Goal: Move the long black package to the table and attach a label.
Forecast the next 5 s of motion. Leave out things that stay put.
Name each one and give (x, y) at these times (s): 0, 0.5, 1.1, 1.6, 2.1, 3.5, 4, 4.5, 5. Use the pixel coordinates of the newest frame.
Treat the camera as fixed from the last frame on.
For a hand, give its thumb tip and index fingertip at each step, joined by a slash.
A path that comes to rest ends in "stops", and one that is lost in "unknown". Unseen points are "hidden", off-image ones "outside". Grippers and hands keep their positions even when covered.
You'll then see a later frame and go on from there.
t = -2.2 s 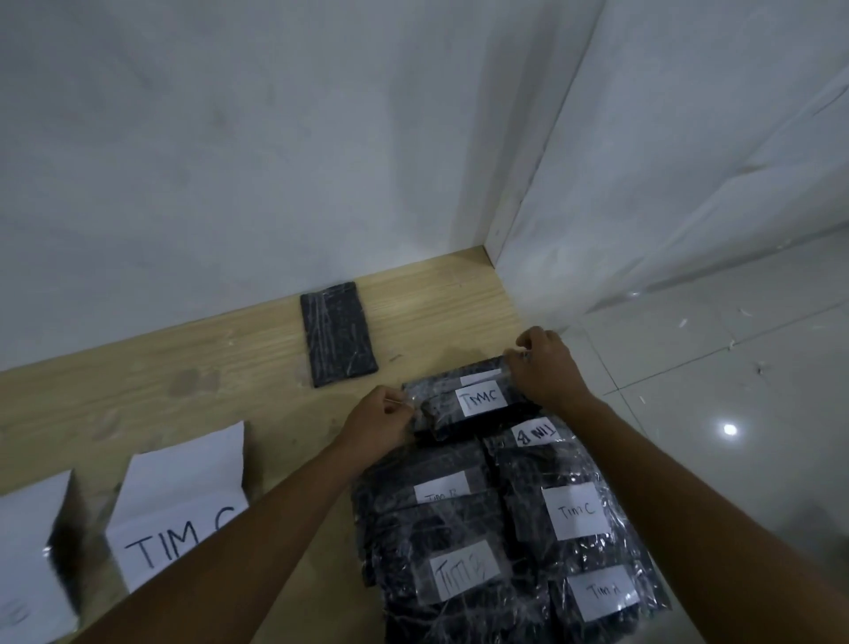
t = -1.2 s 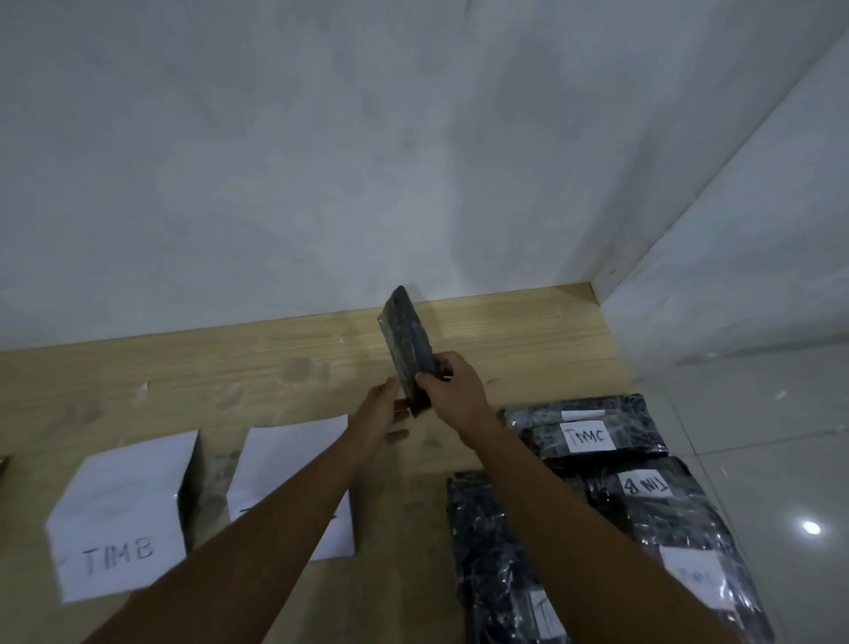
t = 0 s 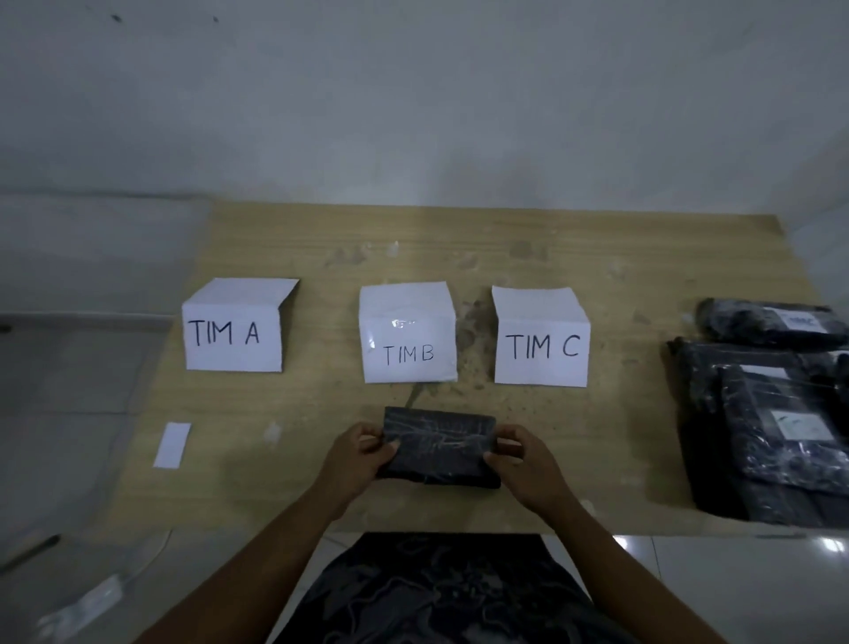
small white TIM C label: (171, 445) (171, 445) (170, 436) (182, 435) (316, 425) (424, 468) (429, 467) stops
left hand: (401, 441)/(388, 439) (343, 446)/(333, 443) (187, 443)/(159, 440) (192, 428)/(161, 428) (309, 426)/(285, 403) (403, 471)/(386, 451) (403, 456)/(371, 451) (395, 463)/(384, 438) (389, 451)/(381, 450)
right hand: (486, 453)/(488, 437) (467, 451)/(475, 444) (387, 437)/(387, 427) (373, 441)/(376, 430) (395, 424)/(399, 417) (448, 455)/(460, 440) (444, 451)/(489, 429) (480, 449)/(491, 433) (475, 450)/(488, 436)

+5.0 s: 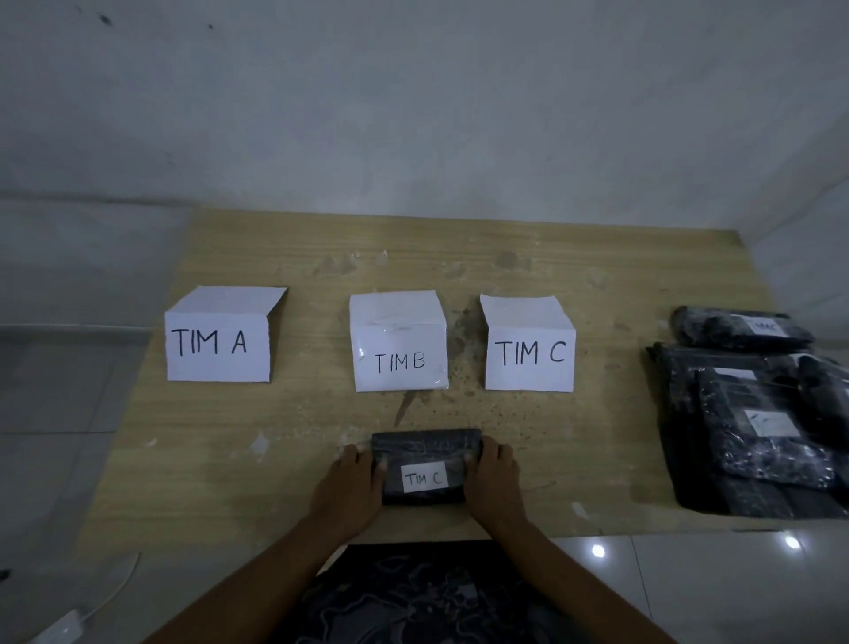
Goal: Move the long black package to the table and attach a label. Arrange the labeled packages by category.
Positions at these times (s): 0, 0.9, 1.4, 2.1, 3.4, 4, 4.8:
small flat black package: (426, 466) (517, 297) (517, 236) stops
small white TIM C label: (424, 477) (512, 306) (514, 243) stops
squarish glossy black TIM B package: (763, 426) (763, 426) hidden hidden (756, 425) (725, 425) (694, 389)
left hand: (382, 460)/(372, 460) (474, 291)/(471, 288) (492, 242)/(479, 233) (507, 266)/(503, 258) (741, 436)/(704, 430) (714, 422)/(709, 431) (668, 392)/(669, 393)
right hand: (468, 456)/(480, 442) (577, 295)/(575, 283) (559, 242)/(560, 233) (568, 270)/(569, 263) (782, 468)/(796, 449) (776, 459)/(782, 452) (780, 436)/(790, 420)

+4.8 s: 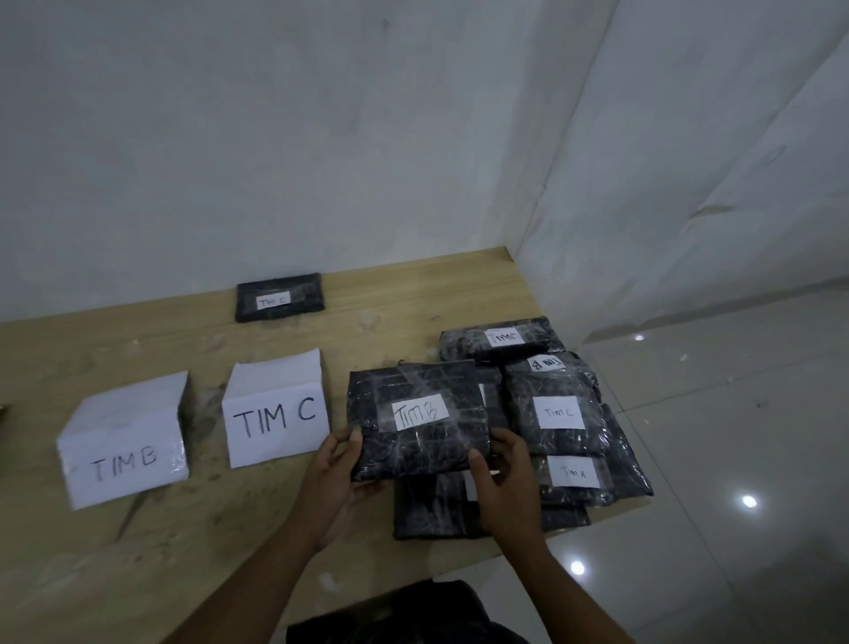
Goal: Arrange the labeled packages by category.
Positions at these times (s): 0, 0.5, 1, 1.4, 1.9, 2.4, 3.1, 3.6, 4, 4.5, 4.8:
squarish glossy black TIM B package: (418, 420) (287, 396) (151, 370) (144, 331) (156, 327) stops
large black TIM A package: (444, 507) (444, 507) (444, 507) (444, 507) (444, 507) (444, 507) (444, 507) (465, 490) (443, 497) (386, 519) (362, 483)
small black TIM A package: (572, 475) (572, 475) (572, 475) (572, 475) (572, 475) (572, 475) (572, 475) (572, 471) (557, 475) (523, 491) (514, 488)
left hand: (360, 436)/(371, 435) (211, 417)/(227, 416) (53, 396)/(58, 390) (60, 347)/(58, 343) (69, 349)/(65, 346) (155, 363)/(162, 359) (421, 453)/(410, 454) (444, 487)/(409, 463) (401, 483)/(382, 455) (338, 501)/(335, 472) (296, 476)/(301, 459)
right hand: (472, 454)/(485, 434) (336, 426)/(345, 409) (191, 388)/(200, 379) (181, 340)/(180, 346) (185, 345)/(194, 337) (216, 373)/(209, 365) (515, 481)/(516, 479) (539, 494)/(572, 488) (550, 496)/(561, 491) (518, 516)/(525, 515) (492, 509)/(504, 516)

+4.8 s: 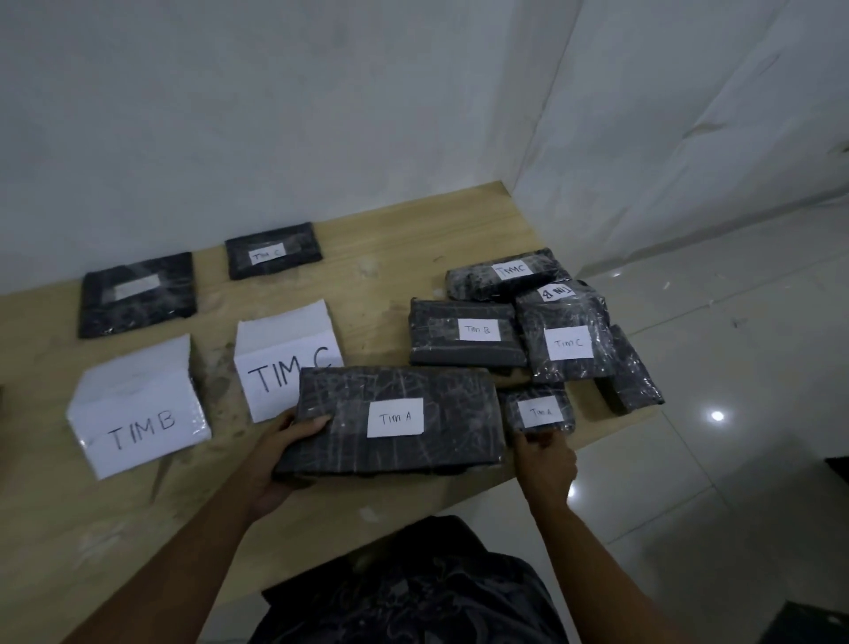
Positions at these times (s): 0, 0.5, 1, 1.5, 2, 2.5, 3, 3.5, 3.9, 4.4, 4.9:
large black TIM A package: (394, 421) (283, 377) (46, 375) (1, 340) (15, 335) outside stops
small black TIM A package: (537, 412) (504, 410) (504, 410) (504, 410) (504, 410) (504, 410) (504, 410) (535, 402) (523, 407) (438, 419) (237, 392)
left hand: (330, 420)/(330, 405) (160, 392)/(174, 378) outside outside outside outside (265, 383)/(264, 381) (466, 400)/(464, 398) (504, 413)/(490, 400) (417, 420)/(403, 412) (213, 409)/(206, 398)
right hand: (519, 433)/(530, 439) (364, 365)/(341, 369) (24, 360)/(40, 360) outside outside/(6, 312) (62, 348)/(60, 347) (310, 373)/(304, 380) (523, 415)/(536, 408) (521, 424)/(547, 419) (448, 438)/(466, 428) (257, 402)/(277, 386)

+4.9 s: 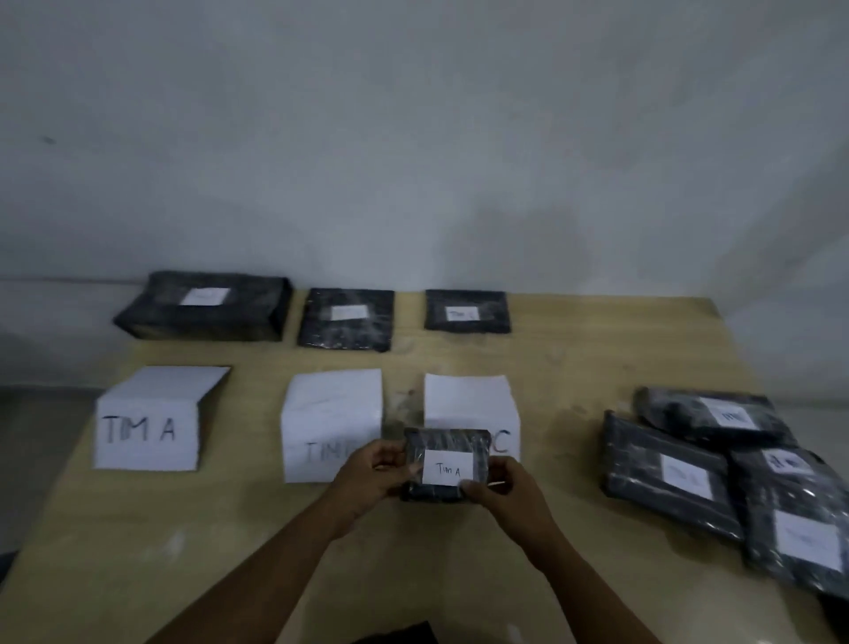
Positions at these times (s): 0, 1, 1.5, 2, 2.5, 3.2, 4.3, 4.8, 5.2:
small black TIM A package: (447, 465) (241, 276) (245, 282) (251, 285) stops
rectangular black TIM B package: (671, 475) (671, 475) (671, 475) (671, 475) (671, 475) (667, 477) (442, 361) (370, 311) (362, 307)
left hand: (419, 470)/(409, 454) (203, 286)/(203, 282) (212, 288)/(208, 278) (317, 369)/(317, 366) (513, 478)/(516, 470) (643, 473)/(612, 470) (393, 371)/(386, 372) (317, 320)/(311, 316) (324, 319)/(309, 313)
right hand: (463, 482)/(477, 468) (256, 293)/(271, 289) (262, 296)/(284, 286) (346, 377)/(349, 374) (549, 471)/(545, 473) (710, 527)/(717, 551) (469, 391)/(492, 384) (387, 332)/(408, 327) (377, 327)/(397, 324)

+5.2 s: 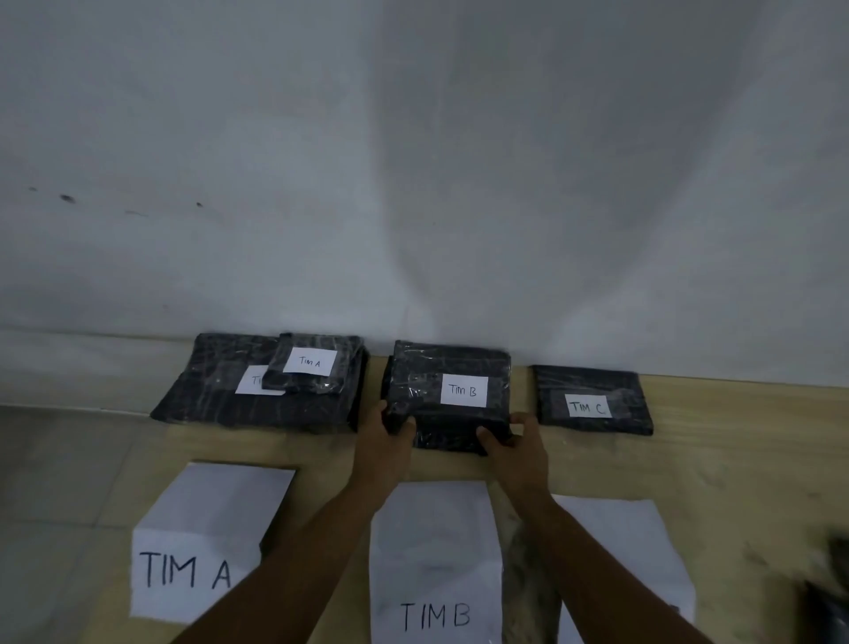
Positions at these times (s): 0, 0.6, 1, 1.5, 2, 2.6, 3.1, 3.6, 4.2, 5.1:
square glossy black TIM C package: outside outside outside outside outside outside (687, 466) (615, 403) (620, 413) (620, 413)
left hand: (411, 417)/(387, 399) (447, 490)/(428, 453) outside/(643, 630) outside outside outside (650, 492)/(628, 476) (588, 425)/(562, 410) (726, 563)/(706, 537) outside
right hand: (479, 428)/(503, 420) (529, 494)/(552, 472) outside/(731, 643) outside outside outside (730, 514)/(728, 478) (652, 431)/(655, 410) (792, 573)/(807, 552) outside

